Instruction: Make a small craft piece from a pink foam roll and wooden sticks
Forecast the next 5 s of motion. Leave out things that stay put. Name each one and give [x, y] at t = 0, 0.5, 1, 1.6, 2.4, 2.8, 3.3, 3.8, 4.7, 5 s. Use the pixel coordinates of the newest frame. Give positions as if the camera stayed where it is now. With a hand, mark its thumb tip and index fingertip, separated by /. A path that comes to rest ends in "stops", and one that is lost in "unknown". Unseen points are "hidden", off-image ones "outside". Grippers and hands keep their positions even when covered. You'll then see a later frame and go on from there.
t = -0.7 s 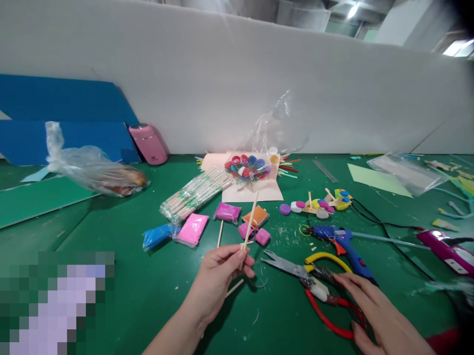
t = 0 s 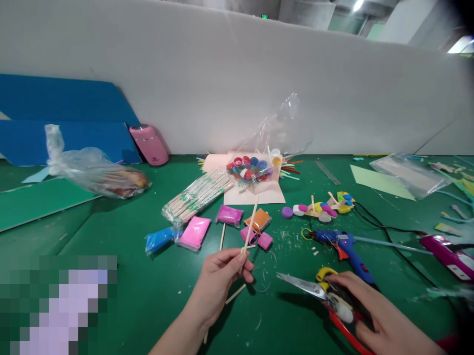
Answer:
red and yellow handled scissors: [333, 300] [309, 295] [298, 303] [289, 307] [285, 306] [287, 308] [286, 303] [303, 293] [312, 287] [300, 299]
long wooden stick: [250, 230] [255, 232] [273, 242] [278, 247] [276, 245] [279, 249] [277, 245] [285, 237] [297, 229] [281, 237]
left hand: [242, 251]/[247, 255] [244, 255]/[249, 258] [238, 266]/[248, 254] [237, 270]/[249, 261] [237, 266]/[246, 259] [238, 269]/[249, 263] [239, 265]/[246, 261] [240, 256]/[246, 257] [250, 280]/[247, 287] [236, 261]/[241, 250]
right hand: [356, 316]/[320, 279] [311, 322]/[299, 273] [293, 330]/[288, 278] [279, 330]/[283, 279] [273, 328]/[278, 279] [280, 322]/[278, 288] [279, 316]/[277, 286] [293, 299]/[290, 281] [298, 292]/[297, 278] [289, 305]/[286, 284]

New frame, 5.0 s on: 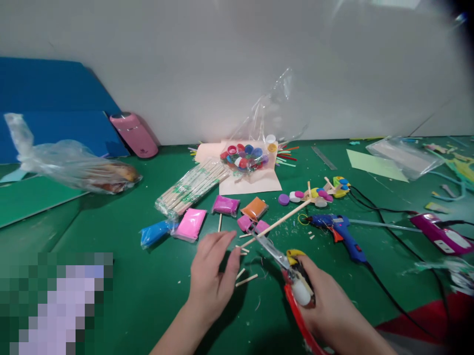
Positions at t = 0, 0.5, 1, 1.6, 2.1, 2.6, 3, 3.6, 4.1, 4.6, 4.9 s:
red and yellow handled scissors: [296, 281] [289, 293] [290, 298] [290, 302] [289, 299] [290, 296] [290, 296] [290, 296] [290, 296] [291, 300] [294, 301]
long wooden stick: [277, 224] [274, 227] [279, 234] [275, 237] [272, 235] [271, 234] [277, 233] [277, 233] [277, 234] [277, 235] [283, 242]
left hand: [232, 250]/[236, 239] [242, 256]/[251, 256] [248, 251]/[248, 270] [247, 251]/[243, 269] [245, 248]/[242, 263] [246, 247]/[245, 261] [244, 245]/[240, 264] [244, 246]/[240, 265] [243, 247]/[241, 266] [245, 250]/[242, 270] [246, 256]/[246, 274]
right hand: [286, 287]/[282, 268] [280, 315]/[272, 284] [267, 303]/[265, 298] [269, 324]/[267, 288] [271, 316]/[271, 290] [270, 314]/[274, 291] [272, 317]/[273, 289] [272, 319]/[273, 292] [274, 318]/[273, 287] [272, 317]/[275, 296] [274, 319]/[277, 293]

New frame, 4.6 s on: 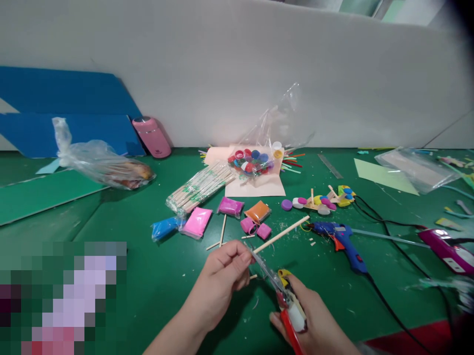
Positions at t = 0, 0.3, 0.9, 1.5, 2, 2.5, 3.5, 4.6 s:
red and yellow handled scissors: [287, 301] [290, 303] [289, 303] [309, 286] [322, 281] stops
long wooden stick: [277, 237] [282, 244] [280, 243] [240, 199] [274, 242] [261, 260] [260, 261] [229, 234]
left hand: [246, 248]/[242, 266] [247, 254]/[246, 270] [245, 252]/[242, 269] [217, 229]/[221, 242] [248, 250]/[251, 258] [250, 262]/[252, 271] [251, 260]/[250, 274] [210, 222]/[211, 224]
right hand: [269, 315]/[272, 296] [270, 317]/[274, 294] [269, 316]/[272, 289] [291, 294]/[295, 272] [322, 276]/[323, 259] [260, 259]/[257, 258] [260, 260]/[261, 269] [228, 233]/[229, 235]

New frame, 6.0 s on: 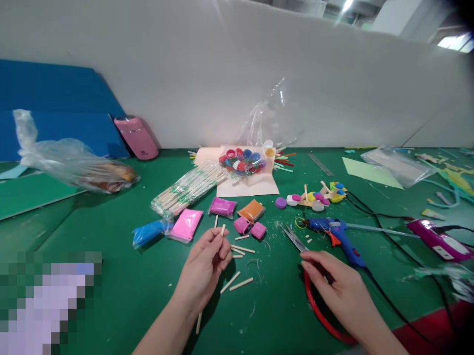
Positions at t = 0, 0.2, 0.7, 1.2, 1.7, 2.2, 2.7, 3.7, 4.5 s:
blue hot glue gun: [337, 231] [337, 231] [337, 231] [338, 230] [342, 226] [327, 234] [300, 239] [283, 223] [268, 227]
short wooden stick piece: [223, 232] [221, 237] [220, 236] [226, 241] [226, 241] [228, 244] [232, 247] [253, 267] [260, 275]
left hand: [219, 230]/[223, 231] [220, 230]/[223, 233] [220, 231]/[220, 234] [224, 235]/[226, 238] [224, 234]/[228, 234] [226, 237]/[229, 238] [228, 240]/[232, 241] [252, 260]/[251, 264] [258, 267]/[259, 276]
right hand: [302, 262]/[295, 256] [305, 265]/[299, 257] [312, 258]/[307, 252] [335, 239]/[344, 230] [339, 240]/[338, 236] [320, 253]/[316, 242] [292, 262]/[289, 252] [271, 248]/[272, 233] [255, 253]/[259, 240]

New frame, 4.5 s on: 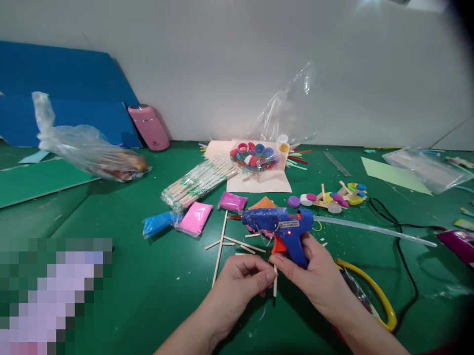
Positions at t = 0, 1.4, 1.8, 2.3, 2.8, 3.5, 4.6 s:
blue hot glue gun: [287, 227] [322, 253] [322, 253] [323, 252] [325, 257] [328, 263] [331, 272]
short wooden stick piece: [276, 279] [251, 252] [252, 253] [252, 253] [251, 251] [250, 251] [248, 247]
left hand: [273, 270]/[273, 279] [246, 246]/[247, 250] [246, 246]/[247, 251] [247, 246]/[247, 251] [246, 246]/[246, 250] [247, 245]/[246, 249] [244, 242]/[244, 246]
right hand: [270, 254]/[274, 240] [309, 277]/[300, 262] [310, 277]/[300, 264] [313, 275]/[305, 265] [314, 281]/[306, 271] [316, 284]/[306, 274] [318, 291]/[308, 277]

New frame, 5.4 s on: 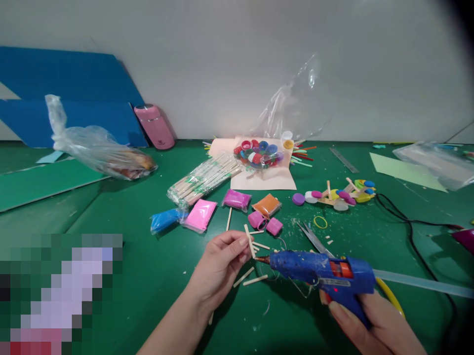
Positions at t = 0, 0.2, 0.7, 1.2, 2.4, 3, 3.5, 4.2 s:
blue hot glue gun: [338, 275] [336, 276] [357, 237] stops
short wooden stick piece: [255, 280] [255, 280] [255, 280] [255, 280] [272, 271] [262, 250] stops
short wooden stick piece: [250, 242] [250, 241] [245, 237] [245, 237] [246, 237] [257, 250] stops
left hand: [245, 237]/[245, 241] [244, 236]/[245, 241] [239, 233]/[240, 237] [239, 231]/[240, 234] [243, 233]/[243, 238] [255, 244]/[258, 251] [256, 245]/[258, 252] [253, 243]/[253, 251]
right hand: [322, 295]/[318, 287] [323, 295]/[317, 283] [351, 258]/[352, 248] [358, 248]/[362, 241] [265, 262]/[263, 265] [259, 240]/[259, 241] [257, 241]/[254, 241] [257, 244]/[252, 235]

